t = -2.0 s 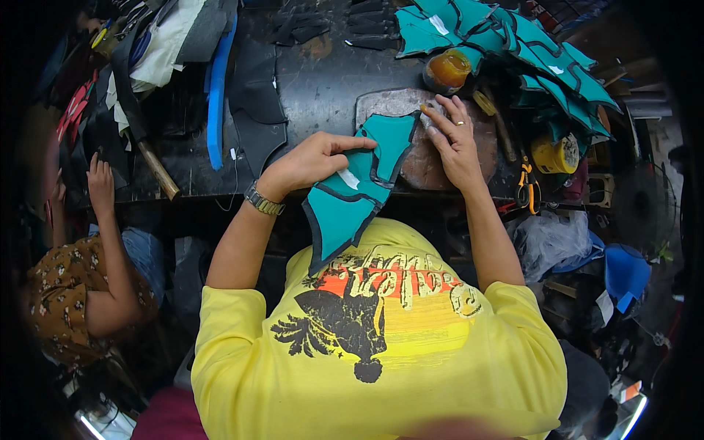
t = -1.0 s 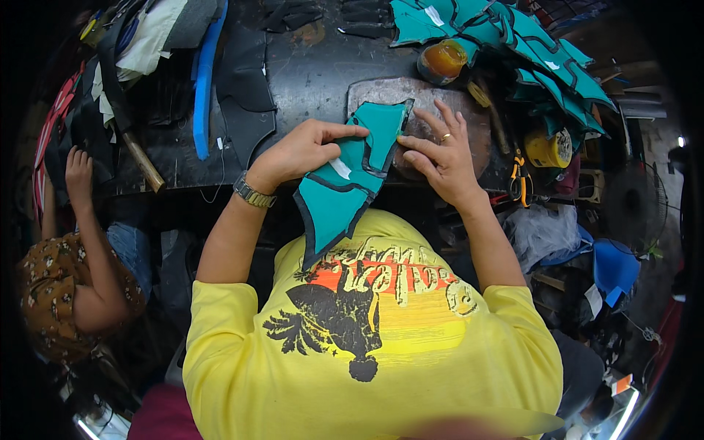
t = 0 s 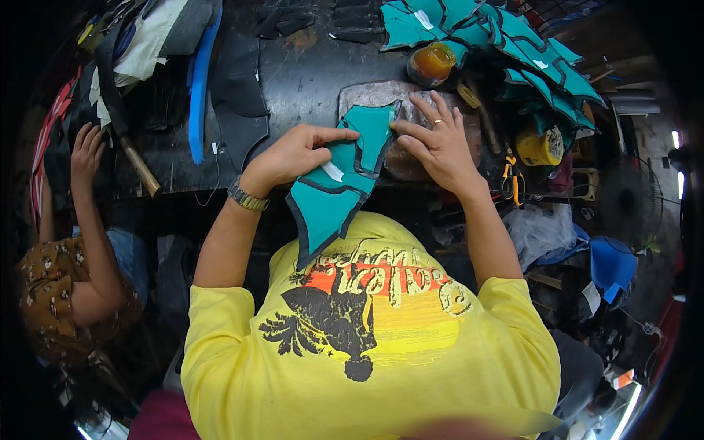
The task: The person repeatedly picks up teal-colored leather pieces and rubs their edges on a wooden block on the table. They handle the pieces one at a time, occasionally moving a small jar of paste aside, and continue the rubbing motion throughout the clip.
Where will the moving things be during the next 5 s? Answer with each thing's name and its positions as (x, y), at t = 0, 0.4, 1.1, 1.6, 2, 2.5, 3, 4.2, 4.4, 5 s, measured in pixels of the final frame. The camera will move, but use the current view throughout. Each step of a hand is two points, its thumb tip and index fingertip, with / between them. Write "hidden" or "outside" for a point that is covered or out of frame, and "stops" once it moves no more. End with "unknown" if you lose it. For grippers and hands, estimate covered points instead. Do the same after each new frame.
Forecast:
teal leather piece with black edging: (341, 176) (355, 84) (353, 74) (353, 75) (357, 83) (332, 159) (331, 161) (447, 103) (549, 50) (550, 61)
left hand: (322, 159)/(353, 139) (337, 88)/(350, 65) (360, 93)/(349, 46) (360, 93)/(348, 47) (338, 86)/(350, 56) (317, 146)/(340, 136) (319, 146)/(340, 138) (423, 99)/(441, 73) (363, 98)/(374, 75) (269, 110)/(273, 90)
right hand: (404, 141)/(398, 126) (460, 69)/(454, 51) (395, 144)/(388, 120) (397, 175)/(387, 149) (438, 145)/(433, 123) (404, 122)/(406, 97) (384, 112)/(396, 84) (477, 92)/(513, 50) (563, 45)/(586, 21) (558, 31)/(573, 10)

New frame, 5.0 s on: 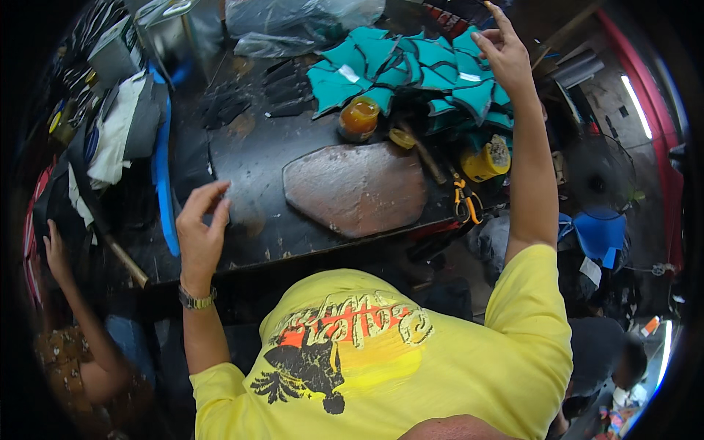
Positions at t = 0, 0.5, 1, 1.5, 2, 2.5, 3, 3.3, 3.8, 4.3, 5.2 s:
teal leather piece with black backing: (192, 170) (192, 170) (207, 194) (165, 206) (292, 242) (291, 243) (292, 242) (293, 241) (292, 230) (298, 158) (293, 145)
left hand: (225, 201)/(225, 183) (187, 190)/(181, 174) (219, 162)/(189, 135) (152, 190)/(141, 157) (284, 228)/(302, 195) (284, 229)/(301, 195) (284, 229)/(302, 195) (283, 229)/(301, 196) (282, 210)/(296, 175) (309, 170)/(292, 129) (307, 159)/(287, 112)
right hand: (471, 42)/(481, 13) (390, 114)/(367, 99) (390, 131)/(376, 103) (387, 168)/(376, 147) (353, 175)/(349, 152) (326, 183)/(330, 150) (342, 205)/(333, 181) (333, 180)/(326, 154) (350, 190)/(345, 178) (386, 115)/(374, 99) (347, 213)/(335, 186)

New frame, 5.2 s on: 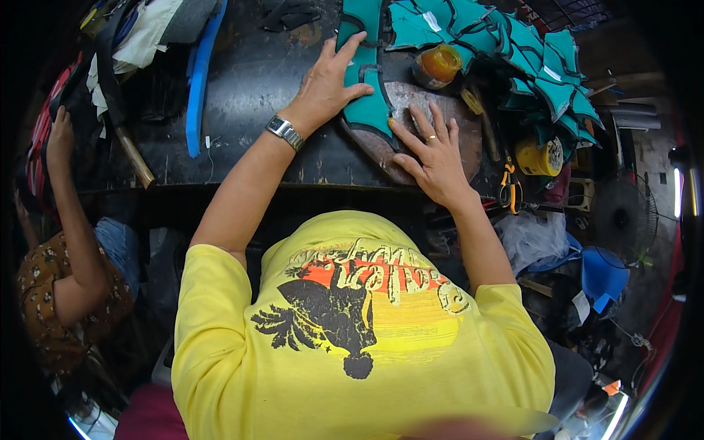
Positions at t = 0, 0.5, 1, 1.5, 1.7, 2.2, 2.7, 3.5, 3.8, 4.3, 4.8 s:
teal leather piece with black backing: (361, 68) (363, 69) (368, 67) (361, 62) (355, 63) (278, 79) (288, 68) stops
glass jar of amber paste: (437, 66) (437, 66) (437, 66) (437, 66) (437, 66) (437, 66) (437, 66) (429, 113) (432, 115) (426, 121) (427, 123)
gold jar lid: (472, 101) (472, 101) (472, 101) (472, 101) (472, 101) (472, 101) (471, 100) (452, 122) (448, 107) (443, 110) (439, 113)
left hand: (369, 89)/(364, 34) (369, 88)/(366, 34) (368, 95)/(367, 41) (365, 92)/(361, 40) (356, 85)/(354, 40) (272, 85)/(272, 58) (408, 88)/(406, 32) (429, 142)/(428, 89) (428, 144)/(430, 90) (429, 147)/(431, 91) (426, 150)/(429, 98)
right hand: (395, 157)/(392, 125) (397, 155)/(398, 123) (385, 171)/(390, 130) (389, 188)/(387, 160) (404, 174)/(407, 155) (462, 126)/(482, 98) (474, 116)/(486, 86) (466, 135)/(488, 92) (464, 110)/(477, 71) (427, 106)/(418, 83) (421, 115)/(434, 77)

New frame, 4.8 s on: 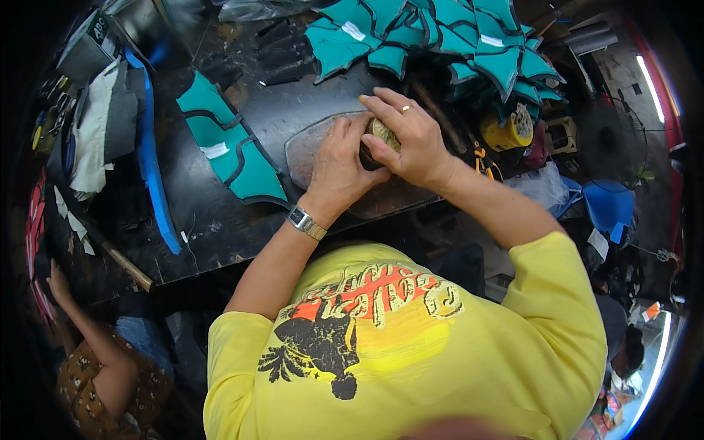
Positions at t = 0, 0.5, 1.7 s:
glass jar of amber paste: (377, 145) (399, 189) (409, 273)
gold jar lid: (384, 134) hidden (448, 242)
left hand: (386, 171)/(372, 118) (405, 234)/(408, 158) (378, 268)/(441, 225)
right hand: (367, 142)/(367, 98) (396, 198)/(360, 142) (470, 292)/(365, 204)

